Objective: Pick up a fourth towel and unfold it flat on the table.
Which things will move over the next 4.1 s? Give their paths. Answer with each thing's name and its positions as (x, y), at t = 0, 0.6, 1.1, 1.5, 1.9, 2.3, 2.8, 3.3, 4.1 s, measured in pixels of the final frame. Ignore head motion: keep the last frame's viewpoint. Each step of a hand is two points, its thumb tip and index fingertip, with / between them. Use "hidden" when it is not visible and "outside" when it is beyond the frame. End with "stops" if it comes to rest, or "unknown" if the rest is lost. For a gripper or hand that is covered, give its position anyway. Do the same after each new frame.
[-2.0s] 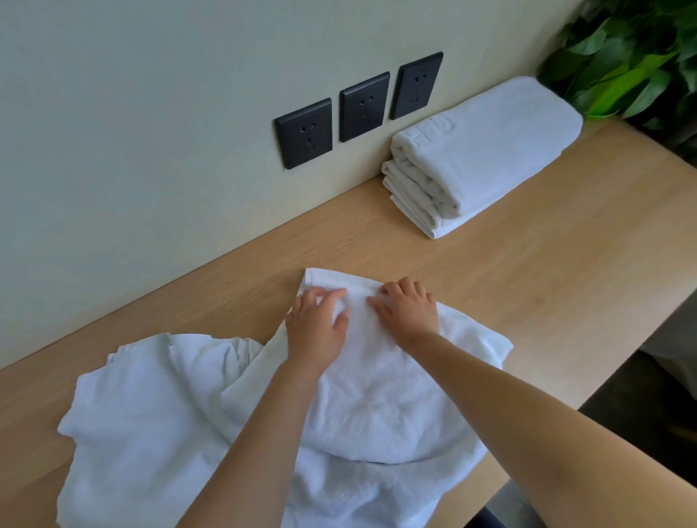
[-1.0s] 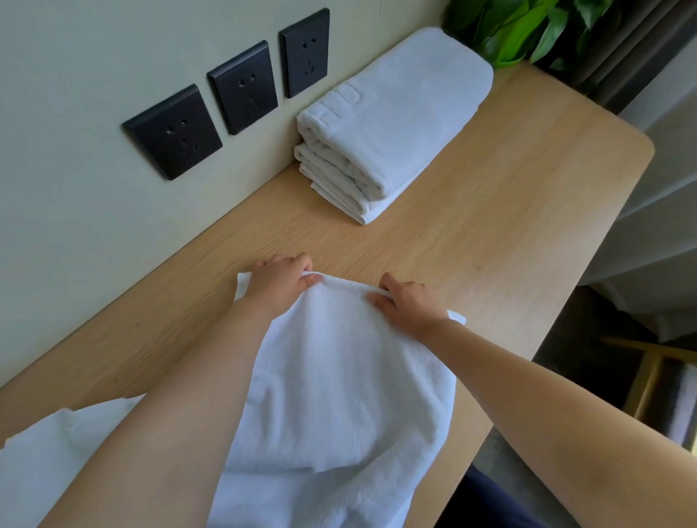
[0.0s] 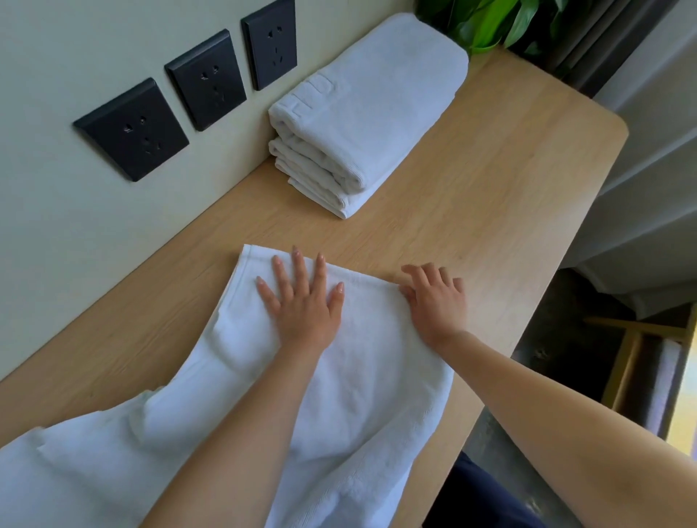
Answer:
white bath towel: (245, 446) (247, 431) (241, 487) (235, 469) (232, 450) (241, 445) (248, 452) (220, 487) (207, 473)
left hand: (336, 284)/(315, 255) (326, 262)/(320, 238) (160, 415)/(141, 374) (146, 369)/(165, 382) (148, 366)/(138, 409) (129, 365)/(119, 375) (206, 431)/(183, 405) outside/(43, 511) outside
right hand: (409, 284)/(409, 269) (399, 309)/(406, 276) (221, 330)/(195, 307) (206, 324)/(234, 310) (234, 269)/(241, 270) (245, 261)/(244, 245) (231, 374)/(212, 338) (92, 503)/(67, 457) outside/(9, 472)

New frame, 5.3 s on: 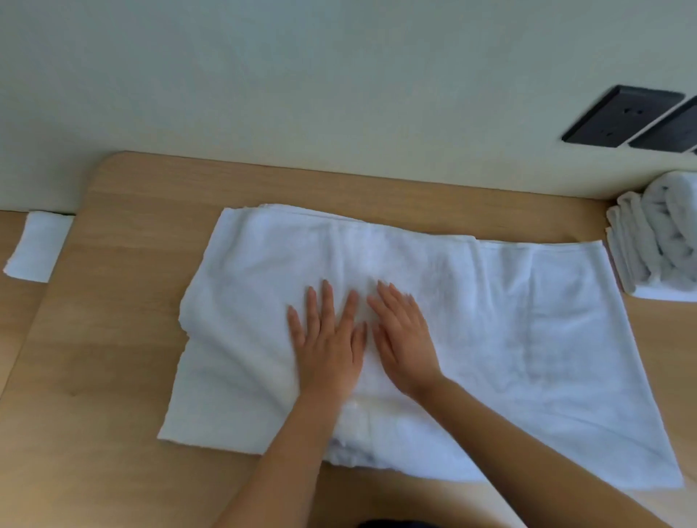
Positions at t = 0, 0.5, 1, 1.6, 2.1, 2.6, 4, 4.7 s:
white bath towel: (419, 337) (420, 346) (424, 356) (408, 360) (381, 368) (369, 379) (387, 370) (383, 355)
left hand: (360, 327)/(350, 298) (324, 369)/(317, 335) (300, 386)/(286, 345) (234, 358)/(220, 354) (208, 376)/(198, 373) (182, 379)/(181, 383) (221, 392)/(198, 385) (347, 384)/(349, 340)
right hand: (378, 321)/(371, 296) (378, 343)/(379, 306) (338, 385)/(334, 345) (293, 392)/(304, 353) (230, 444)/(244, 417) (233, 433)/(255, 425) (342, 416)/(369, 381) (357, 425)/(387, 386)

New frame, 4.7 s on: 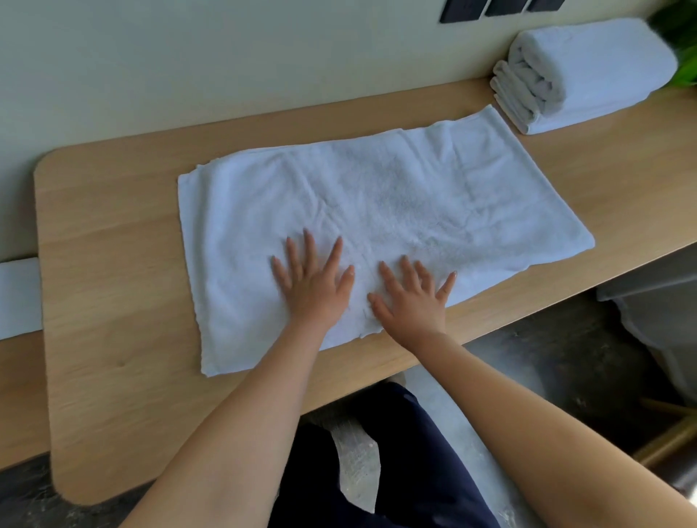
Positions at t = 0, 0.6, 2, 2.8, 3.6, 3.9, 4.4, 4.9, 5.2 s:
left hand: (352, 264)/(339, 232) (384, 185)/(376, 160) (361, 173)/(362, 160) (365, 138)/(360, 133) (349, 133)/(322, 152) (342, 134)/(320, 151) (402, 157)/(395, 137) (395, 149)/(386, 132) (391, 148)/(382, 131)
right hand: (372, 292)/(382, 260) (401, 189)/(394, 165) (425, 152)/(422, 145) (410, 130)/(400, 119) (400, 129)/(422, 133) (413, 123)/(427, 130) (414, 134)/(409, 119) (430, 131)/(434, 108) (437, 132)/(440, 117)

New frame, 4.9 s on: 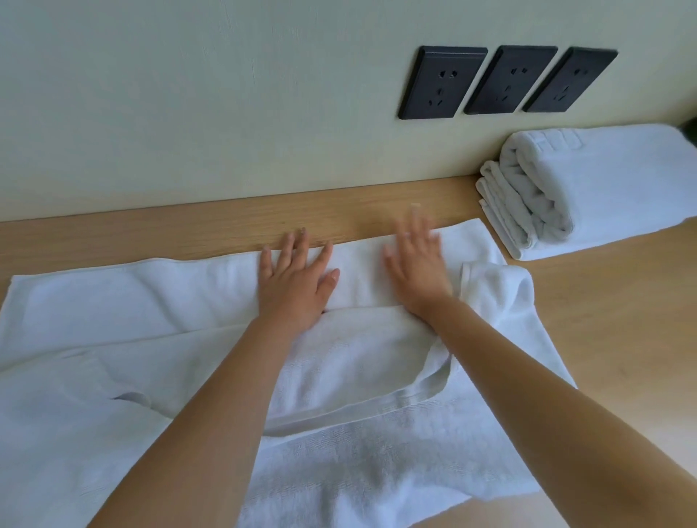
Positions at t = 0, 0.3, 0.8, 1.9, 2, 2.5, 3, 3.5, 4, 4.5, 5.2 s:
white bath towel: (300, 386) (296, 388) (289, 385) (277, 407) (277, 406) (288, 406) (299, 393) (305, 365) (306, 361) (308, 347) (305, 349)
left hand: (333, 267)/(329, 238) (329, 265)/(324, 236) (301, 274)/(289, 241) (324, 380)/(320, 324) (340, 436)/(334, 366) (293, 409)/(302, 383) (262, 245)/(251, 252) (263, 242)/(242, 246) (404, 276)/(400, 259) (407, 273)/(407, 245) (391, 261)/(381, 247)
right hand: (385, 247)/(395, 215) (399, 243)/(408, 220) (306, 259)/(302, 227) (347, 337)/(328, 312) (361, 395)/(343, 335) (400, 362)/(372, 343) (380, 238)/(387, 230) (400, 241)/(411, 231) (444, 240)/(438, 247) (454, 224)/(483, 214) (441, 248)/(451, 224)

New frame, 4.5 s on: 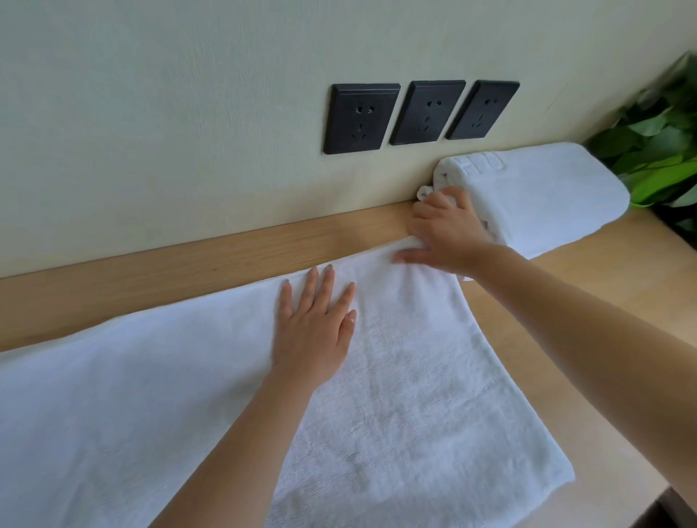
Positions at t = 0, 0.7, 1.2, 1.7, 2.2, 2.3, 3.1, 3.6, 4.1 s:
white bath towel: (251, 408) (250, 409) (208, 444) (189, 474) (191, 469) (186, 462) (154, 469) stops
left hand: (351, 311)/(351, 279) (335, 300)/(326, 283) (193, 347)/(177, 320) (112, 361)/(125, 324) outside outside outside outside outside
right hand: (394, 255)/(422, 241) (386, 279)/(393, 253) (230, 317)/(231, 268) (167, 367)/(166, 325) (161, 369)/(163, 324) (138, 370)/(148, 324) outside outside outside

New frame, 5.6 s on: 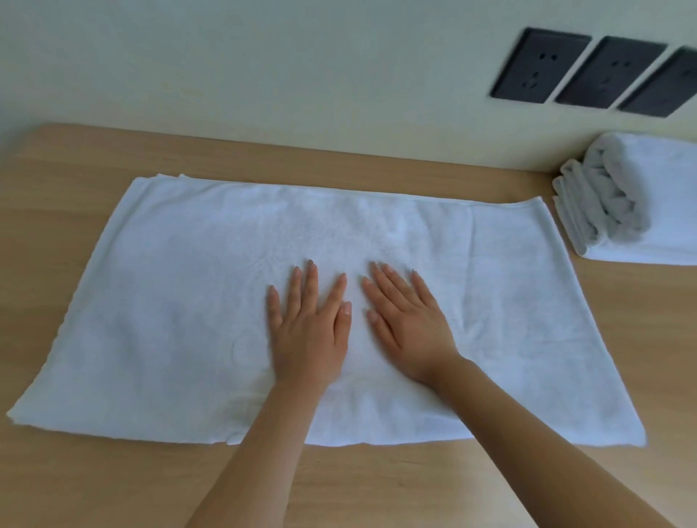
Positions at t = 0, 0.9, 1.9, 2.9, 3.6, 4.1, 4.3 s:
white bath towel: (332, 305) (356, 316) (424, 347) (474, 375) (512, 363) (538, 381) (574, 394)
left hand: (343, 304)/(337, 276) (448, 342)/(416, 312) (490, 365)/(443, 337) (611, 396)/(559, 383) (625, 394)/(597, 382) (649, 428)/(612, 423) (680, 440)/(632, 441)
right hand: (372, 308)/(367, 276) (470, 301)/(452, 273) (500, 353)/(464, 323) (582, 348)/(540, 305) (618, 351)/(588, 336) (621, 341)/(588, 324) (656, 355)/(622, 335)

